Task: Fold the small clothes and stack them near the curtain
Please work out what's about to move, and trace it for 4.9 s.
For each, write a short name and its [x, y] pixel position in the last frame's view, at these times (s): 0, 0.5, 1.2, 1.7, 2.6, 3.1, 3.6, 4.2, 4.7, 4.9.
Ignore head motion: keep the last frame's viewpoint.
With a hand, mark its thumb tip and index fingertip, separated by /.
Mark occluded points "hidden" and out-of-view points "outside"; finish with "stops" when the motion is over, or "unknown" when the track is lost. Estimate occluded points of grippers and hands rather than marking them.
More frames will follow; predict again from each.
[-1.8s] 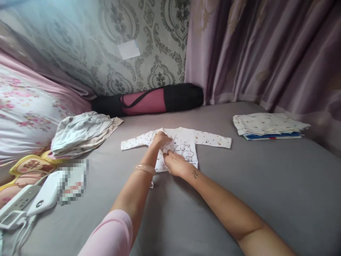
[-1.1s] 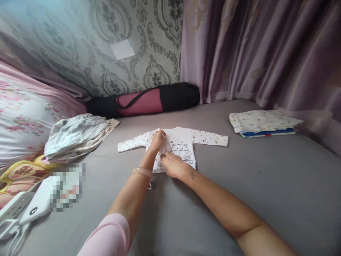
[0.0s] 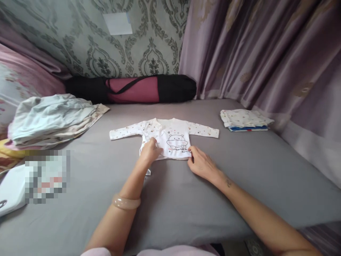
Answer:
left hand: [161, 149]/[158, 144] [157, 149]/[157, 143] [195, 161]/[194, 161] [193, 157]/[195, 158] [166, 147]/[166, 145] [141, 149]/[138, 155] [143, 156]/[138, 160] [135, 158]/[132, 159] unknown
right hand: [191, 157]/[188, 152] [192, 158]/[188, 157] [192, 134]/[188, 135] [192, 132]/[189, 133] [166, 138]/[168, 130] [161, 145]/[161, 137] [147, 143]/[147, 134] unknown

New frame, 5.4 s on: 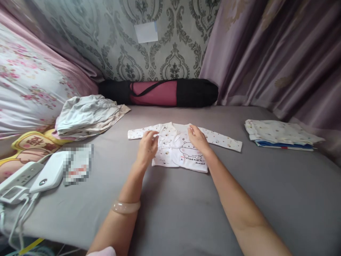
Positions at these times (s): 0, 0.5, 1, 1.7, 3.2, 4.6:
left hand: [159, 139]/[160, 137] [159, 155]/[154, 161] [156, 159]/[151, 162] [181, 160]/[179, 148] [151, 137]/[154, 134] [199, 136]/[203, 132]
right hand: [189, 129]/[188, 126] [173, 144]/[177, 136] [172, 157]/[176, 146] [188, 146]/[188, 145] [164, 149]/[165, 138] [237, 142]/[237, 143]

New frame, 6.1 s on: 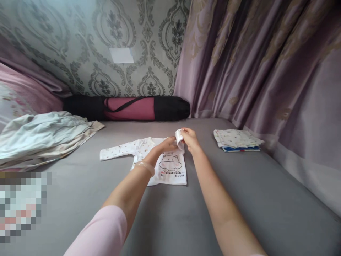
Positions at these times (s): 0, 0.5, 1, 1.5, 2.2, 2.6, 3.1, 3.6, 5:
left hand: [178, 145]/[179, 141] [153, 144]/[156, 143] [157, 145]/[154, 138] [155, 145]/[153, 138] [153, 144]/[154, 139] [152, 147]/[156, 142] [153, 148]/[157, 143] [153, 148]/[157, 143] [158, 148]/[159, 144]
right hand: [181, 131]/[179, 129] [166, 137]/[166, 133] [167, 141]/[164, 140] [165, 146]/[160, 145] [157, 147]/[157, 142] [157, 149]/[157, 143] [165, 148]/[172, 141] [174, 147]/[180, 140] [169, 156]/[170, 145]

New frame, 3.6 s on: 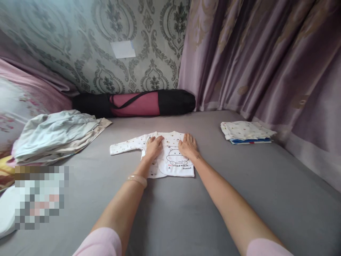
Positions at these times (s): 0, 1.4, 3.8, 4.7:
left hand: [160, 143]/[164, 138] [164, 142]/[166, 138] [114, 139]/[113, 141] [111, 144]/[110, 146]
right hand: [181, 141]/[186, 134] [176, 149]/[177, 139] [142, 142]/[145, 135] [141, 142]/[143, 136]

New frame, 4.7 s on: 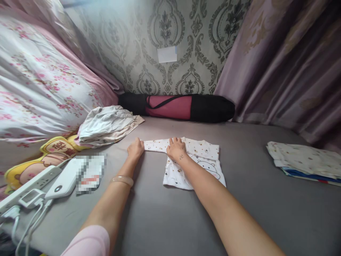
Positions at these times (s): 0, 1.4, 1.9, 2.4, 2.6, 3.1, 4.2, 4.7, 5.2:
left hand: [142, 141]/[140, 143] [147, 128]/[146, 129] [167, 124]/[163, 126] [183, 130]/[181, 132] [186, 138]/[186, 133] [169, 152]/[168, 143] [174, 148]/[176, 148] [175, 151]/[178, 149] [173, 147]/[174, 144]
right hand: [169, 146]/[170, 140] [171, 148]/[171, 140] [167, 150]/[170, 140] [197, 144]/[193, 141] [198, 145]/[195, 144] [199, 147]/[198, 143] [177, 135]/[180, 138] [176, 138]/[176, 139] [180, 134]/[178, 134]

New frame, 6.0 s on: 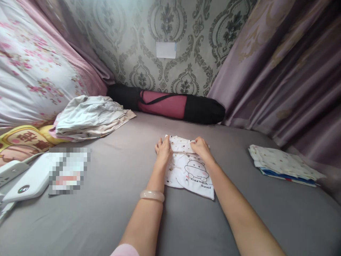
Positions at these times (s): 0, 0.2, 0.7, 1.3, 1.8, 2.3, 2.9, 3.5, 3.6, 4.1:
left hand: [168, 145]/[169, 137] [170, 146]/[169, 138] [172, 147]/[175, 141] [176, 146]/[171, 140] [175, 148]/[171, 139] [171, 138]/[170, 136] [177, 148]/[176, 139] [183, 151]/[182, 143] [184, 151]/[182, 143] [156, 168]/[157, 163]
right hand: [193, 143]/[194, 142] [195, 144]/[195, 143] [178, 145]/[175, 141] [182, 148]/[187, 142] [195, 152]/[193, 145] [203, 144]/[199, 139] [193, 150]/[190, 143] [187, 153]/[185, 145] [186, 154]/[185, 146] [215, 189]/[208, 179]

